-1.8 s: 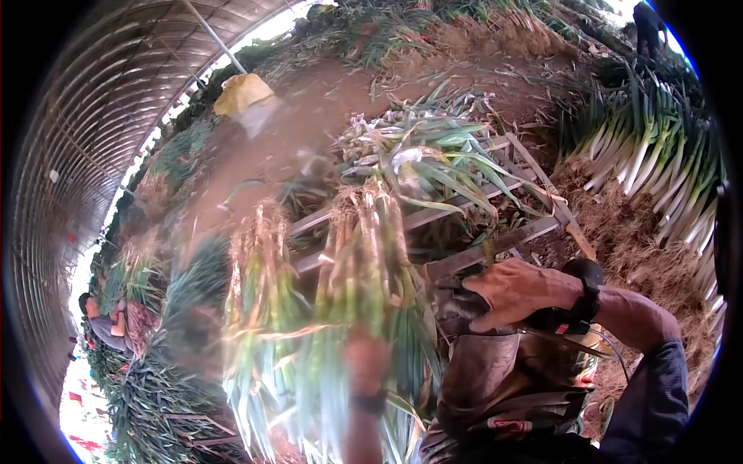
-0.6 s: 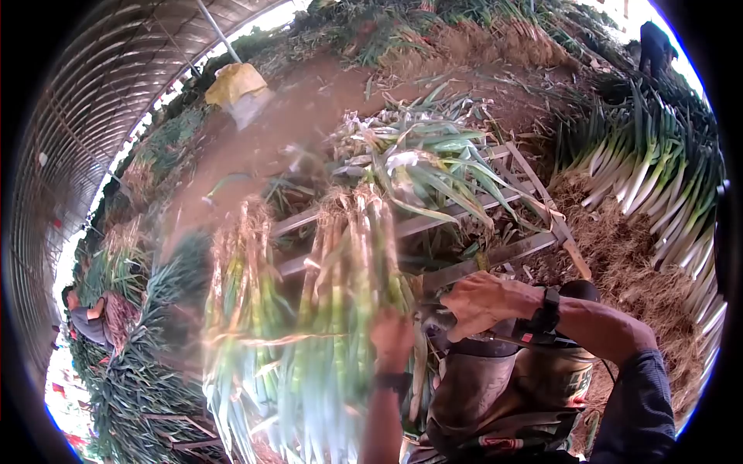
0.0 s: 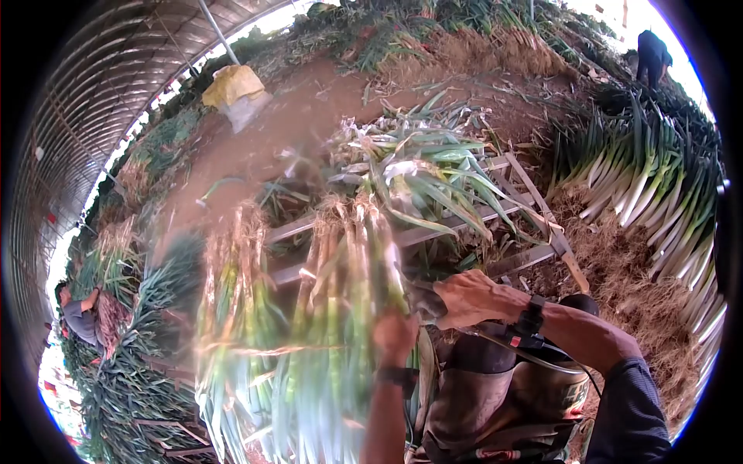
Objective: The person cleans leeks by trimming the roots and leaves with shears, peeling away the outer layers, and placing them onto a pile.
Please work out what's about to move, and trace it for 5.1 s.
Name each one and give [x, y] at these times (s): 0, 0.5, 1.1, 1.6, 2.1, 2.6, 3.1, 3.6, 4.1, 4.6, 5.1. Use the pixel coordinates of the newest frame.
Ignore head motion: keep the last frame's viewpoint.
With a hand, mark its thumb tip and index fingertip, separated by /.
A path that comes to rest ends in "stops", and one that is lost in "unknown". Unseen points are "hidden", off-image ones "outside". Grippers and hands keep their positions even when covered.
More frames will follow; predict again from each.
dark handheld tool with hose: [426, 302] [419, 269] [454, 272] [515, 302] [497, 304] [496, 306] [464, 319] [502, 305] [500, 304] [451, 328] [419, 334]
leek: [398, 299] [397, 295] [422, 284] [429, 292] [427, 298] [425, 300] [435, 303] [424, 303] [424, 299] [434, 309] [434, 309]
left hand: [414, 314]/[395, 305] [411, 308]/[394, 311] [430, 302]/[419, 296] [427, 307]/[422, 293] [438, 314]/[419, 310] [434, 319]/[423, 315] [449, 340]/[447, 319] [427, 325]/[416, 304] [433, 324]/[421, 313] [390, 333]/[369, 323] [384, 336]/[370, 334]
right hand: [448, 324]/[452, 300] [433, 289]/[440, 270] [472, 301]/[482, 278] [526, 327]/[515, 315] [509, 331]/[504, 314] [508, 332]/[500, 310] [484, 344]/[474, 319] [513, 332]/[501, 311] [515, 330]/[509, 313] [472, 352]/[468, 335] [438, 359]/[445, 329]

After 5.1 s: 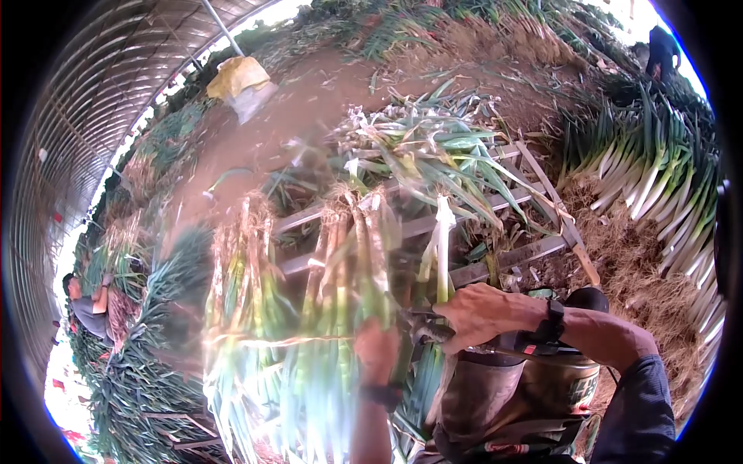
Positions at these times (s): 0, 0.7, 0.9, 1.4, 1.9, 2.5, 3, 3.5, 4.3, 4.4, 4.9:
dark handheld tool with hose: [430, 326] [403, 260] [397, 251] [424, 274] [497, 328] [449, 368] [440, 363] [428, 330] [405, 287] [400, 280] [437, 307]
leek: [383, 307] [382, 299] [382, 295] [396, 305] [442, 321] [437, 308] stops
leek: hidden hidden hidden hidden hidden [371, 316] [385, 331] [393, 325] [384, 317] [384, 316] [391, 313]
left hand: [393, 327]/[379, 325] [398, 330]/[382, 324] [398, 330]/[383, 325] [394, 328]/[382, 324] [426, 331]/[413, 320] [343, 350]/[339, 336] [393, 352]/[382, 354] [348, 281]/[353, 279] [395, 344]/[376, 338] [395, 349]/[374, 344] [401, 333]/[378, 326]
right hand: [449, 352]/[456, 321] [419, 286]/[424, 265] [412, 271]/[420, 263] [441, 299]/[432, 274] [517, 363]/[512, 318] [468, 390]/[470, 357] [466, 382]/[469, 354] [450, 352]/[452, 328] [422, 307]/[429, 293] [416, 296]/[424, 283] [460, 327]/[464, 308]

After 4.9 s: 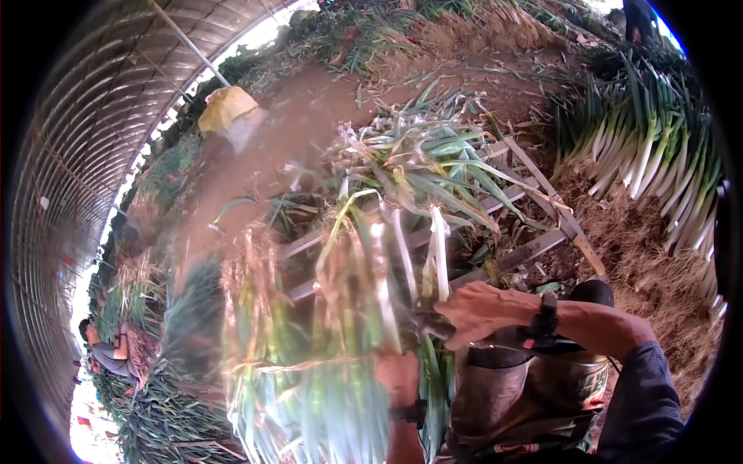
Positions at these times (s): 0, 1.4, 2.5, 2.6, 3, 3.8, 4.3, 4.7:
dark handheld tool with hose: [432, 324] [449, 321] [418, 345] [417, 351] [406, 343] [407, 338] [387, 296] [375, 270]
leek: [414, 298] [414, 298] [427, 305] [420, 312] stops
leek: [391, 332] [399, 324] [417, 318] [410, 322] stops
left hand: [407, 348]/[384, 343] [408, 330]/[400, 326] [414, 340]/[411, 335] [410, 338]/[414, 332] [404, 339]/[392, 326] [391, 333]/[372, 320] stops
right hand: [456, 341]/[460, 321] [467, 349]/[469, 319] [443, 367]/[444, 338] [438, 369]/[437, 340] [421, 364]/[424, 331] [422, 357]/[428, 330] [407, 319]/[412, 297] [394, 290]/[386, 266]

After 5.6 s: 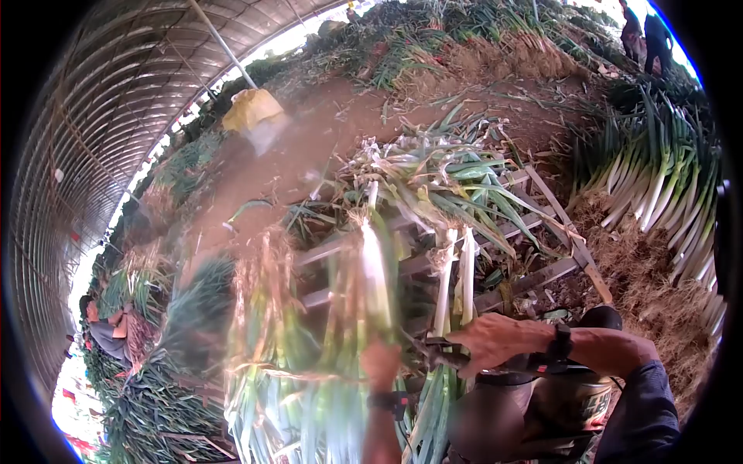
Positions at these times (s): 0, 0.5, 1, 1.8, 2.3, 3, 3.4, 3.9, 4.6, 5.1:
dark handheld tool with hose: [443, 351] [461, 363] [455, 374] [420, 389] [403, 392] [397, 355] [387, 324] [384, 318] [404, 338] [456, 314]
leek: [383, 327] [402, 343] stops
leek: hidden hidden [361, 347] [361, 347] [361, 352] [368, 358] [368, 353] [369, 349] [365, 338] [379, 344]
left hand: [398, 348]/[378, 333] [412, 359]/[397, 348] [408, 363]/[404, 352] [374, 368]/[355, 361] [374, 367]/[355, 363] [392, 370]/[365, 361] [389, 371]/[364, 364] [386, 370]/[368, 359] [374, 349]/[365, 344] [393, 355]/[376, 346]
right hand: [462, 374]/[452, 345] [481, 389]/[476, 357] [472, 397]/[476, 366] [443, 412]/[448, 387] [420, 414]/[428, 391] [412, 372]/[405, 350] [405, 337]/[389, 311] [400, 336]/[393, 321] [423, 349]/[413, 336] [472, 339]/[476, 311]

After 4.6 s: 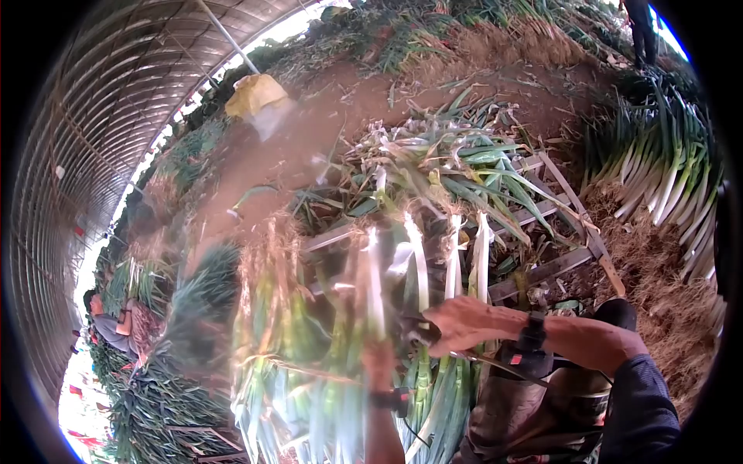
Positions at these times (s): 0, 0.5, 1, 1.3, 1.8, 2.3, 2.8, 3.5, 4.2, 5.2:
dark handheld tool with hose: [419, 329] [474, 305] [486, 319] [436, 358] [415, 377] [410, 378] [408, 351] [398, 301] [390, 290] [400, 344]
leek: [424, 305] [424, 305] [433, 337] [416, 330] stops
leek: [376, 328] [393, 337] [409, 343] [396, 345] [382, 340] stops
left hand: [386, 339]/[375, 334] [405, 346]/[388, 336] [416, 354]/[403, 344] [394, 369]/[387, 357] [369, 359]/[350, 352] [358, 361]/[357, 356] [375, 354]/[362, 345] [367, 350]/[358, 341] [371, 352]/[356, 342] [368, 350]/[351, 336]
right hand: [439, 341]/[428, 328] [491, 332]/[494, 302] [504, 347]/[495, 308] [459, 385]/[456, 351] [432, 394]/[437, 371] [428, 401]/[434, 375] [419, 372]/[428, 352] [410, 324]/[405, 305] [397, 312]/[408, 311] [405, 367]/[409, 355]

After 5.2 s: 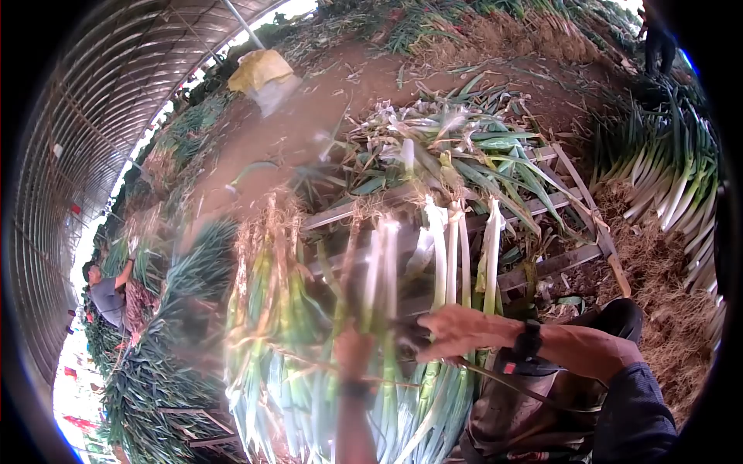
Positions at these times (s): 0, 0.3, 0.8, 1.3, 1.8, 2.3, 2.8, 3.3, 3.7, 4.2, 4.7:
dark handheld tool with hose: [411, 333] [422, 335] [422, 329] [418, 358] [427, 336] [426, 322] [409, 342] [406, 370] [413, 380] [400, 340] [391, 307]
leek: [390, 324] [390, 324] [390, 324] [390, 324] [390, 324] [407, 326] [416, 317] [416, 335] stops
leek: [366, 320] [365, 319] [365, 319] [365, 319] [378, 319] [394, 327] [403, 320] [410, 335] stops
leek: [340, 316] [340, 316] [340, 316] [340, 316] [340, 316] [340, 316] [340, 316] [350, 327] [362, 332] stops
left hand: [370, 335]/[352, 320] [369, 337]/[351, 324] [362, 337]/[350, 328] [359, 336]/[356, 329] [385, 339]/[371, 334] [395, 339]/[380, 336] [380, 348]/[378, 346] [355, 344]/[340, 338] [373, 355]/[359, 351] stops
right hand: [416, 358]/[418, 344] [428, 358]/[441, 333] [423, 353]/[440, 332] [433, 384]/[436, 356] [441, 365]/[448, 336] [435, 350]/[440, 321] [417, 371]/[432, 344] [418, 405]/[433, 371] [423, 410]/[432, 380] [412, 363]/[415, 347] [403, 324]/[402, 307]

